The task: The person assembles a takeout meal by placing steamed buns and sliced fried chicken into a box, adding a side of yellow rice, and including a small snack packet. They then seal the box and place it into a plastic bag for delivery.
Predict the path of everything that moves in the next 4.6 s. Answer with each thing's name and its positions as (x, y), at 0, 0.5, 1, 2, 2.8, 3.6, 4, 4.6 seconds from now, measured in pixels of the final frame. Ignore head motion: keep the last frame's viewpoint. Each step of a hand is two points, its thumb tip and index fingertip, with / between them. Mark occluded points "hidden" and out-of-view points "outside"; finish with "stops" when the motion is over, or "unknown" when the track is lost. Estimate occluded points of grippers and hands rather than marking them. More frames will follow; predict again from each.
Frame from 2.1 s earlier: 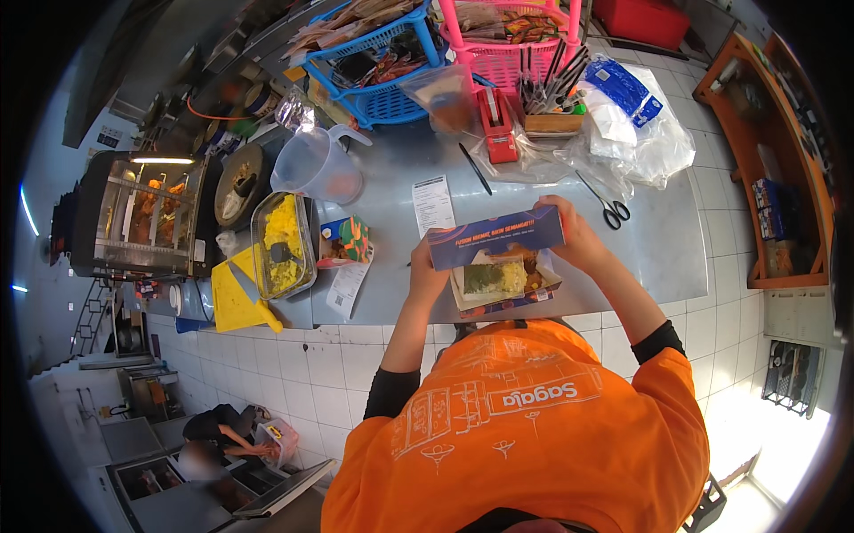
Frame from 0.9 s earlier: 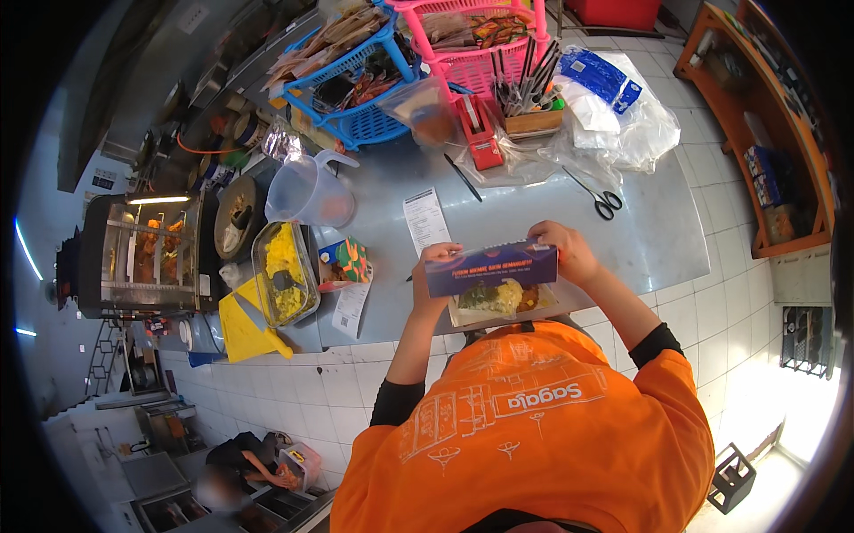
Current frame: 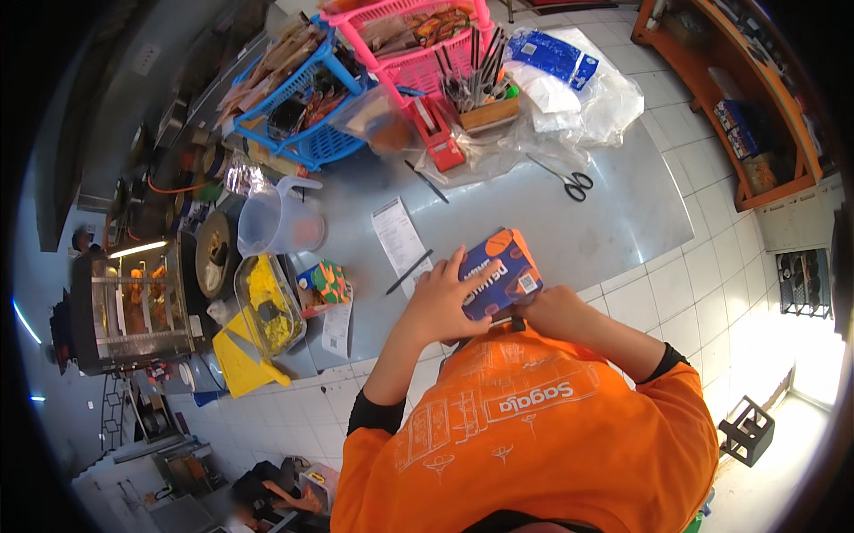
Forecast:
blue and orange takeout box: (495, 277) (494, 274) (494, 273) (497, 259) (519, 254) stops
clear plastic bag: hidden hidden hidden (593, 110) (603, 116) (541, 249) (496, 276) (466, 237)
left hand: (485, 319)/(496, 264) (485, 320)/(494, 264) (493, 315)/(496, 265) (477, 284)/(453, 273) (532, 241)/(523, 216) (483, 256)/(465, 225) (513, 304)/(495, 278) (449, 270)/(434, 265)
right hand: (527, 323)/(507, 313) (519, 326)/(499, 314) (522, 327)/(502, 315) (580, 103)/(577, 100) (599, 169)/(597, 166) (594, 238)/(560, 227) (503, 316)/(506, 304) (528, 248)/(510, 203)

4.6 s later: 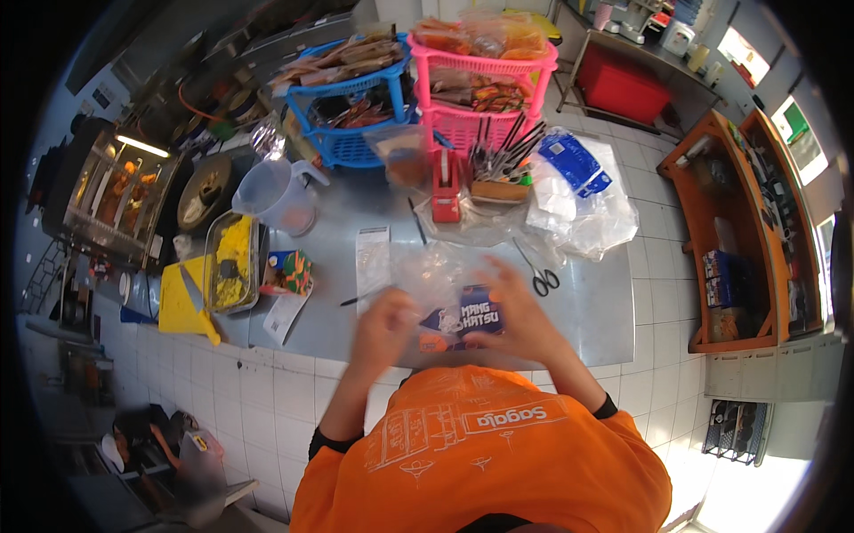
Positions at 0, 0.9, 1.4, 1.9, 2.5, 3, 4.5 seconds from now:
blue and orange takeout box: (467, 318) (467, 318) (467, 318) (467, 318) (467, 318) (467, 318) (411, 270)
clear plastic bag: (434, 286) (395, 264) (395, 257) (397, 251) (435, 268) (385, 303) (338, 328)
white paper napkin: hidden (552, 185) (550, 186) (523, 199) (436, 264) hidden hidden
left hand: (407, 308)/(397, 298) (378, 296)/(360, 287) (382, 287)/(356, 272) (395, 277)/(375, 253) (413, 297)/(387, 258) (333, 302)/(311, 254) (273, 338)/(267, 308)
right hand: (481, 317)/(483, 274) (536, 213)/(539, 208) (534, 203)/(536, 196) (501, 230)/(497, 222) (415, 282)/(419, 262) (439, 273)/(424, 249) (441, 347)/(401, 246)

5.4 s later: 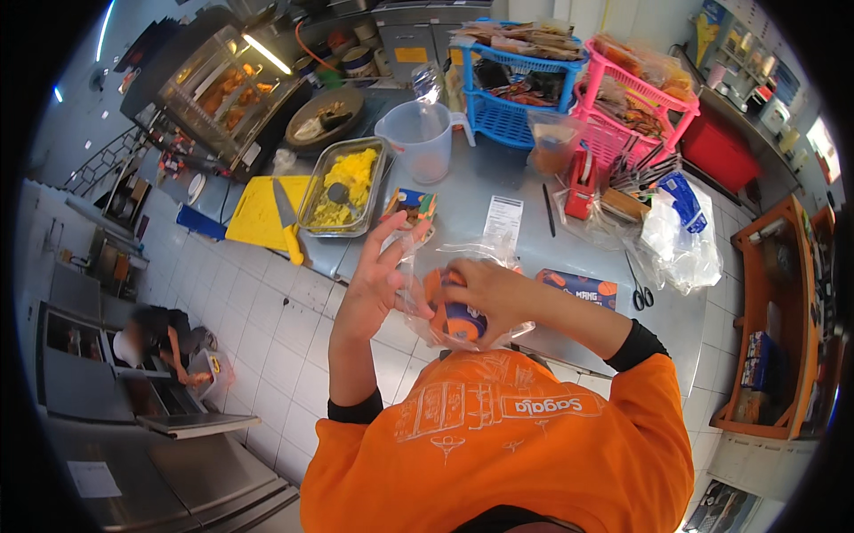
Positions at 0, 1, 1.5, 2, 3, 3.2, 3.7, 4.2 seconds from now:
blue and orange takeout box: (456, 306) (439, 269) (464, 249) (465, 256) hidden hidden hidden hidden
blue and orange takeout box: (578, 292) (573, 296) (413, 245) (426, 273) (448, 252) (436, 262) (467, 257) (514, 263)
clear plastic bag: (460, 296) (418, 269) (419, 252) (414, 267) (429, 267) (425, 284) (490, 287) (522, 294)
long printed receipt: (500, 229) (500, 229) (500, 229) (500, 229) (416, 288) (436, 305) (475, 289) (488, 283)
left hand: (389, 267)/(393, 211) (344, 271)/(316, 236) (330, 249)/(267, 222) (343, 250)/(291, 219) (339, 269)/(333, 212) (438, 308)/(443, 291) (483, 322)/(493, 303) (524, 330)/(543, 323)
right hand: (476, 343)/(438, 301) (559, 335)/(539, 286) (404, 323)/(385, 262) (409, 322)/(387, 284) (433, 287)/(431, 276) (431, 283)/(428, 270) (572, 307)/(579, 295) (585, 314)/(604, 311)

